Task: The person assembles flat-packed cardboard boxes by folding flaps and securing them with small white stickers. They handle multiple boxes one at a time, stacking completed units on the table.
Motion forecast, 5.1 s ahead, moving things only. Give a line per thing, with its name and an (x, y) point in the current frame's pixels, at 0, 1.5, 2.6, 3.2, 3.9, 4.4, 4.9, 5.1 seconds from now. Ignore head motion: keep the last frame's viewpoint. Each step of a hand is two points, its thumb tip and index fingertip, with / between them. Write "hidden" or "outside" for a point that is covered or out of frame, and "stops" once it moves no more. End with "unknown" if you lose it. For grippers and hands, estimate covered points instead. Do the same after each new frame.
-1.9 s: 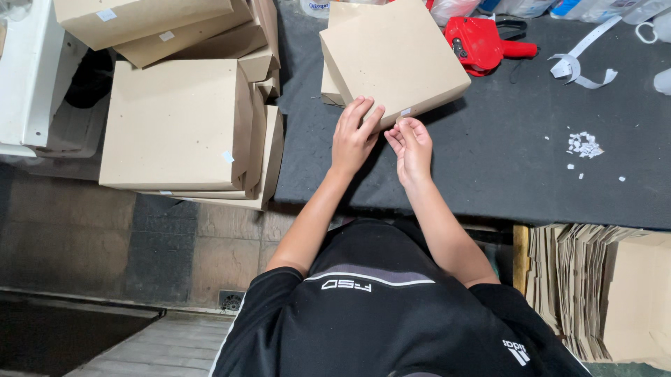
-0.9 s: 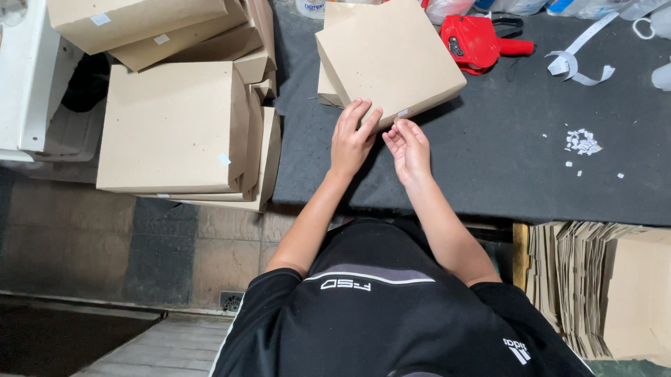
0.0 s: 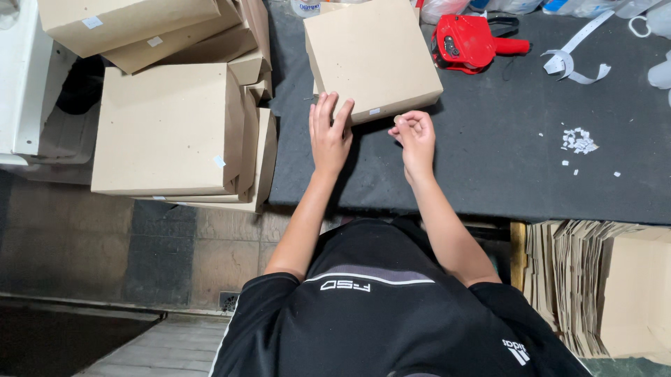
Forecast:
left hand: (346, 121)/(350, 99) (368, 127)/(374, 103) (372, 125)/(377, 103) (373, 126)/(377, 105) (354, 131)/(357, 100) (386, 108)/(379, 96) (379, 104)/(381, 98) (384, 110)/(380, 98)
right hand: (399, 119)/(403, 116) (406, 111)/(408, 109) (406, 111)/(406, 109) (408, 107)/(409, 104) (411, 109)/(412, 109) (409, 94)/(408, 95) stops

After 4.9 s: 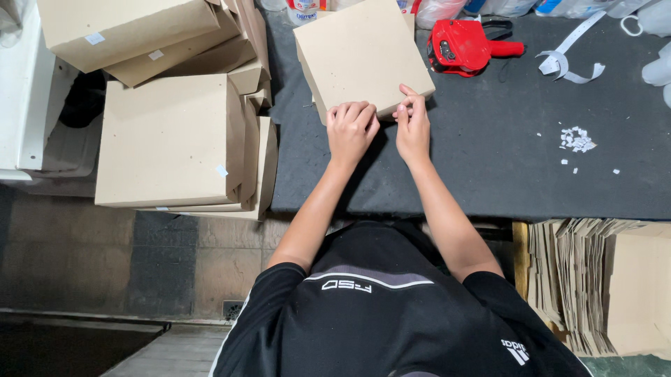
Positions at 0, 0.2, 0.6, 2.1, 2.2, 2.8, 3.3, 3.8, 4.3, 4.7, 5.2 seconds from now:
left hand: (373, 113)/(375, 107) (379, 118)/(374, 107) (376, 115)/(376, 108) (357, 133)/(371, 102) (357, 134)/(371, 102) (357, 135)/(371, 104) (359, 135)/(371, 102) (358, 134)/(371, 103) (358, 135)/(371, 103) (358, 135)/(369, 101) (352, 123)/(371, 101)
right hand: (405, 104)/(405, 105) (406, 104)/(405, 106) (406, 103)/(405, 106) (387, 114)/(388, 113) (387, 115)/(389, 114) (386, 113)/(388, 109) (382, 115)/(385, 113) (385, 112)/(388, 110) (382, 115)/(386, 110) (385, 111)/(389, 108) (381, 108)/(385, 104)

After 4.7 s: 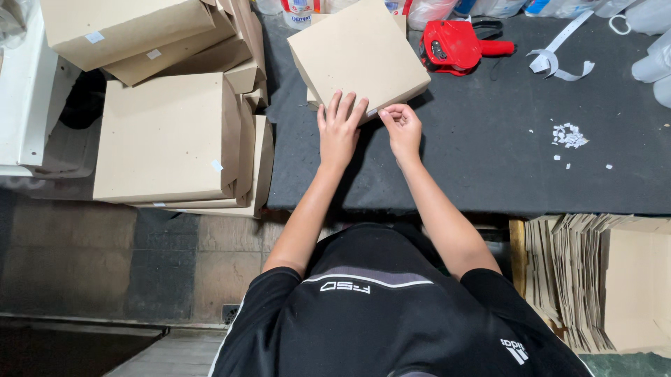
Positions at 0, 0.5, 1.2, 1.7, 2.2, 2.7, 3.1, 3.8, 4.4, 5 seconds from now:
small white sticker: (372, 112) (372, 112) (372, 112) (380, 110) (382, 111) (385, 112) (386, 113) (385, 111) (387, 111) hidden
left hand: (355, 134)/(365, 100) (349, 122)/(368, 100) (350, 120)/(366, 98) (364, 117)/(373, 99) (373, 117)/(376, 102) stops

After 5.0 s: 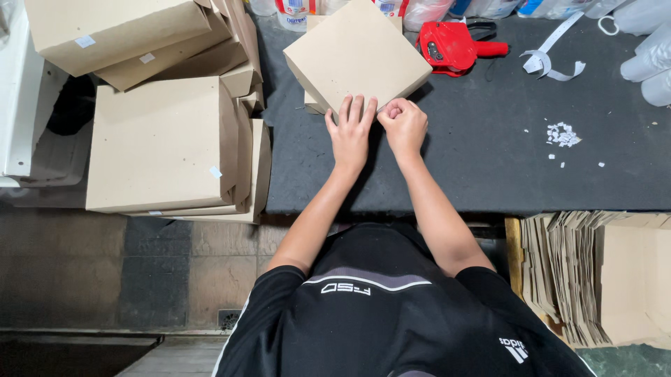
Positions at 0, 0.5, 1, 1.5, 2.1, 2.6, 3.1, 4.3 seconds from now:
left hand: (369, 115)/(373, 99) (371, 133)/(372, 99) (388, 108)/(379, 96) (379, 108)/(378, 99) (374, 114)/(376, 93) (378, 108)/(370, 102) (378, 112)/(369, 103) (370, 115)/(364, 107)
right hand: (386, 112)/(388, 113) (388, 114)/(392, 106) (394, 108)/(396, 102) (391, 106)/(393, 100) (380, 103)/(382, 99) (408, 108)/(403, 115) (406, 94)/(404, 104) (402, 87)/(419, 100)

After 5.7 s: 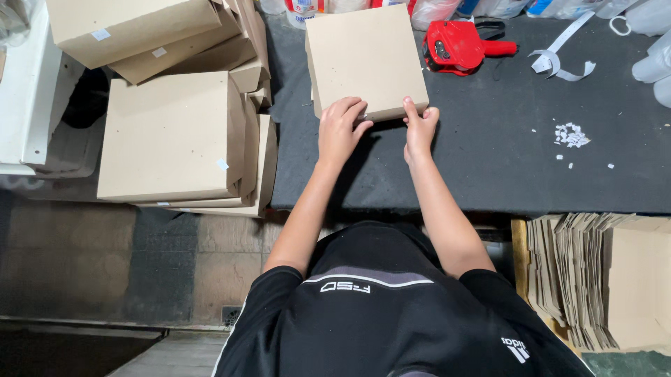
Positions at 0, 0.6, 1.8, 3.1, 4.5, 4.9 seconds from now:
small white sticker: (362, 116) hidden hidden (412, 132) hidden hidden
left hand: (372, 122)/(365, 104) (366, 114)/(366, 108) (352, 116)/(354, 110) (412, 133)/(418, 129) (526, 148)/(536, 147) (513, 145)/(522, 143)
right hand: (406, 98)/(425, 113) (406, 99)/(424, 114) (424, 98)/(433, 108) (412, 133)/(436, 138) (575, 145)/(590, 159) (591, 135)/(579, 146)

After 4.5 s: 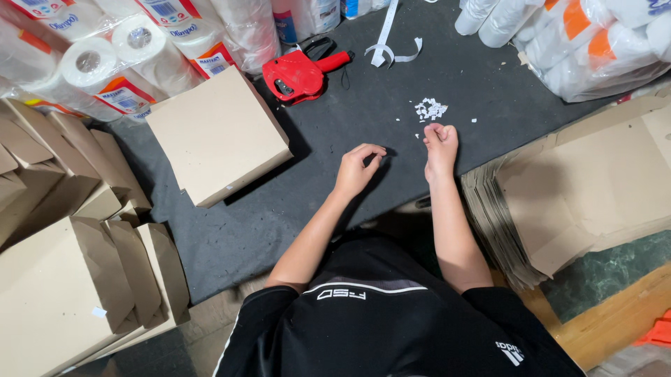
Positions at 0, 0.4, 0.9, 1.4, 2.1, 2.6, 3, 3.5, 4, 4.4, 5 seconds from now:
left hand: (380, 157)/(386, 154) (367, 160)/(372, 157) (286, 175)/(287, 167) (225, 213)/(195, 189) (238, 209)/(232, 186) (240, 205)/(236, 186) stops
right hand: (429, 128)/(444, 136) (430, 118)/(428, 131) (332, 139)/(333, 145) (253, 193)/(245, 191) (259, 190)/(258, 187) (261, 185)/(260, 183) (261, 184)/(261, 184) (256, 188)/(256, 188) (262, 184)/(262, 183) stops

